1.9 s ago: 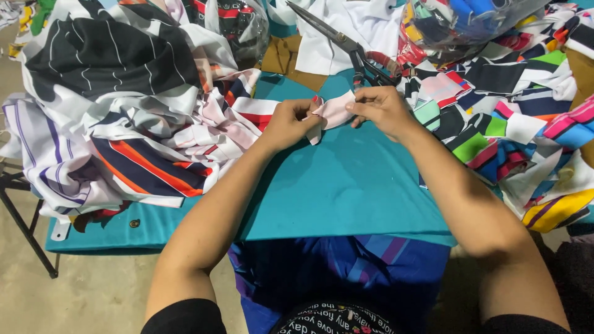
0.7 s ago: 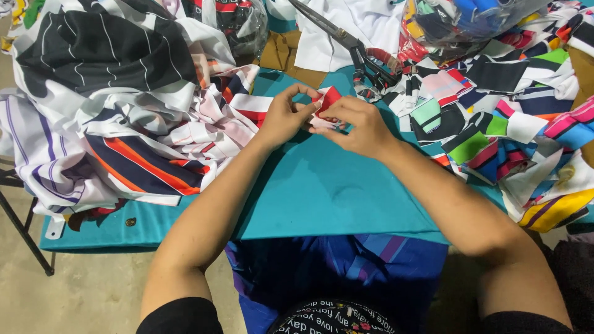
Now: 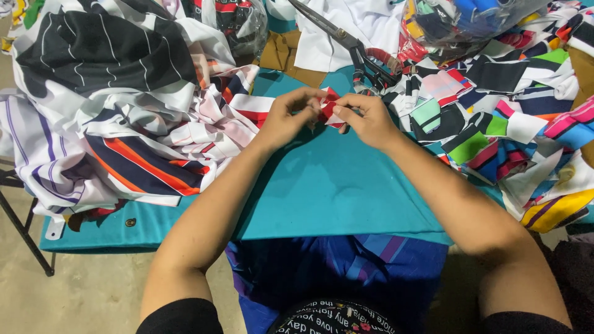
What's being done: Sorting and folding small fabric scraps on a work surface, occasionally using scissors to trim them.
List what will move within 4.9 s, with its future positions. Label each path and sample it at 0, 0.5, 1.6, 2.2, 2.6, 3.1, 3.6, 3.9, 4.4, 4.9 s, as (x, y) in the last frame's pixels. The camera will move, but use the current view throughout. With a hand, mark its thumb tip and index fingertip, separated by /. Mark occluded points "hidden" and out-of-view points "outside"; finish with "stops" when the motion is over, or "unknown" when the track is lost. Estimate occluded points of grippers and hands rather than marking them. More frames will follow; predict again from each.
red and white fabric strip: (330, 109) (330, 104) (332, 110) (336, 110) (334, 111) (341, 117) (344, 118) (345, 119) (345, 118) (347, 122)
left hand: (317, 107)/(327, 95) (332, 112)/(321, 106) (327, 107)/(321, 113) (320, 105)/(320, 101) (320, 104)/(324, 98) (322, 106)/(327, 107) (321, 108)/(327, 104) (322, 109)/(327, 105) (321, 107)/(329, 103) (331, 120)/(334, 102)
right hand: (335, 108)/(330, 112) (335, 106)/(335, 103) (337, 109)/(339, 108) (343, 105)/(337, 106) (335, 110)/(338, 108) (335, 107)/(343, 112) (335, 107)/(337, 107) stops

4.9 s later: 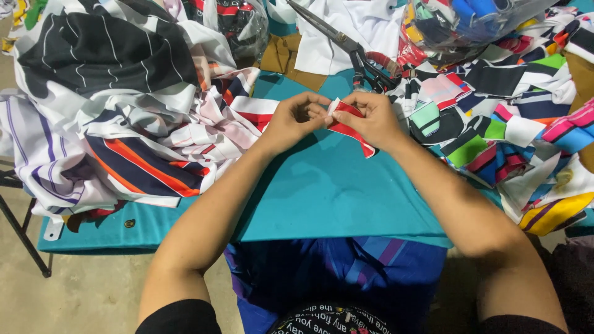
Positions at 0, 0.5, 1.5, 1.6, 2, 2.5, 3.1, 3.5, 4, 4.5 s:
red and white fabric strip: (348, 124) (346, 126) (335, 125) (333, 125) (317, 121) (315, 136) stops
left hand: (331, 122)/(334, 104) (329, 124)/(332, 105) (326, 105)/(325, 102) (327, 106)/(326, 104) (319, 102)/(320, 97) (327, 122)/(331, 117) (329, 125)/(326, 104) (329, 124)/(334, 118) (324, 119)/(336, 114) (325, 122)/(335, 118)
right hand: (334, 113)/(335, 108) (333, 109)/(335, 107) (335, 112)/(336, 106) (335, 117)/(333, 106) (333, 122)/(333, 113) (330, 119)/(331, 122) (336, 115)/(334, 118) (337, 114)/(334, 118) (358, 88)/(370, 68) (355, 90)/(364, 65)

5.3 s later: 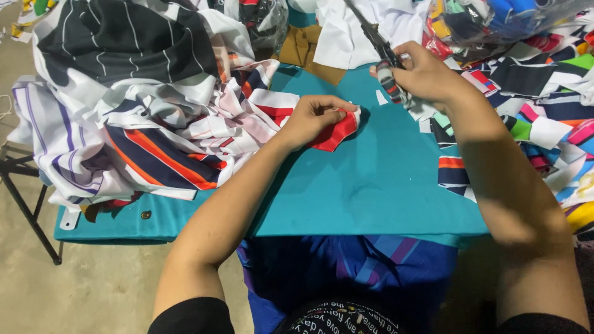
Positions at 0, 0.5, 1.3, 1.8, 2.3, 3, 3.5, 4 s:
red and white fabric strip: (338, 130) (328, 117) (319, 117) (321, 119) (325, 114) (327, 116) (330, 120) (331, 129)
large scissors with fabric-wrapped handles: (379, 45) (387, 122) (384, 148) (382, 151) (378, 145) (391, 144) (404, 114) (352, 69)
left hand: (344, 113)/(355, 110) (336, 96)/(345, 86) (331, 97)/(335, 77) (330, 104)/(332, 68) (335, 98)/(327, 73) (337, 107)/(331, 82) (337, 104)/(343, 104) (338, 114)/(345, 112)
right hand: (379, 73)/(385, 61) (404, 141)/(384, 146) (411, 178)/(388, 165) (400, 175)/(381, 162) (388, 179)/(372, 162) (414, 175)/(393, 155) (393, 154)/(399, 117) (343, 111)/(353, 77)

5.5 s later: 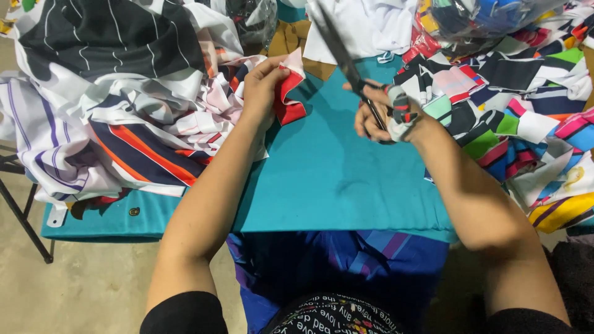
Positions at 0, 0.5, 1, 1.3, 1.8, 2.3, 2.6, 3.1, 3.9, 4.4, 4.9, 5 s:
red and white fabric strip: (289, 88) (286, 90) (286, 89) (284, 90) (284, 95) (288, 96) (289, 99) (289, 101) stops
large scissors with fabric-wrapped handles: (355, 80) (347, 97) (350, 93) (357, 98) (366, 98) (368, 101) (365, 97) (356, 102) (354, 99) (354, 101) (348, 102) (346, 103)
left hand: (287, 72)/(291, 58) (278, 67)/(277, 48) (280, 70)/(284, 53) (278, 69)/(280, 49) (282, 76)/(288, 52) (299, 79)/(296, 54) (301, 80)/(298, 60) (302, 80)/(299, 59) (303, 82)/(297, 70) (306, 85)/(291, 86) stops
right hand: (366, 91)/(341, 89) (383, 108)/(343, 111) (386, 105)/(347, 107) (397, 112)/(357, 114) (410, 111)/(367, 112) (425, 117)/(374, 117) (393, 100)/(371, 116) (386, 123)/(358, 115) (391, 119)/(360, 117) (391, 120)/(356, 119) (379, 126)/(351, 120) (371, 127)/(348, 120)

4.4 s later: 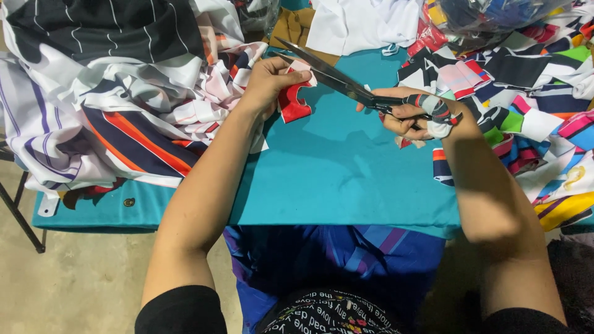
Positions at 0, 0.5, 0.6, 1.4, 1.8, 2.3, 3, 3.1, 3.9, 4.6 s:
red and white fabric strip: (293, 94) (293, 95) (292, 95) (308, 98) (308, 97) (308, 99) (312, 96) (310, 96) (321, 92) (319, 89)
large scissors with fabric-wrapped handles: (357, 93) (352, 94) (349, 95) (372, 51) stops
tiny red fabric offcut: hidden hidden hidden hidden hidden hidden (337, 86) (313, 39) stops
left hand: (308, 75)/(293, 77) (309, 77)/(294, 77) (309, 78)/(297, 77) (323, 88)/(322, 75) (323, 94)/(326, 78) (325, 98)/(327, 69) (319, 97)/(322, 74) (318, 95)/(321, 75) (327, 75)/(333, 65) (326, 72)/(325, 70)
right hand: (394, 114)/(359, 111) (383, 119)/(353, 112) (373, 121)/(350, 113) (383, 92)/(388, 68) (383, 92)/(391, 77) (322, 83)/(316, 80) (344, 78)/(339, 86) (337, 72)/(340, 49) (324, 86)/(330, 89) (328, 73)/(328, 82)

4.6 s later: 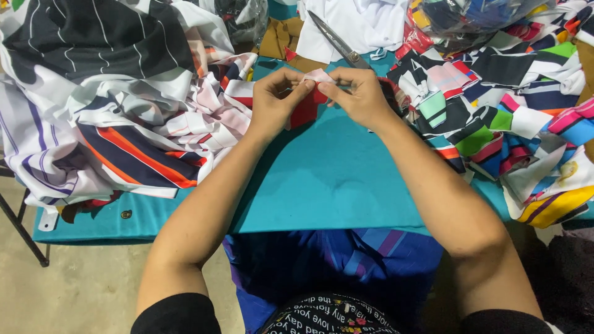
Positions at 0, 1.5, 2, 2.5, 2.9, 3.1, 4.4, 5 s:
red and white fabric strip: (309, 97) (335, 69) (334, 73) (331, 71) (332, 69) (332, 69) (319, 104) (318, 96)
left hand: (314, 81)/(313, 79) (306, 85)/(305, 84) (307, 94)/(307, 74) (304, 80)/(302, 78) (300, 72)/(303, 79) (301, 74)/(300, 74) (324, 101)/(322, 99) (317, 100)/(320, 89)
right hand: (317, 82)/(317, 91) (367, 46)/(362, 47) (362, 48)/(358, 49) (362, 50)/(358, 50) (362, 47)/(357, 49) (363, 44)/(358, 50) (328, 102)/(318, 90) (325, 95)/(324, 94)

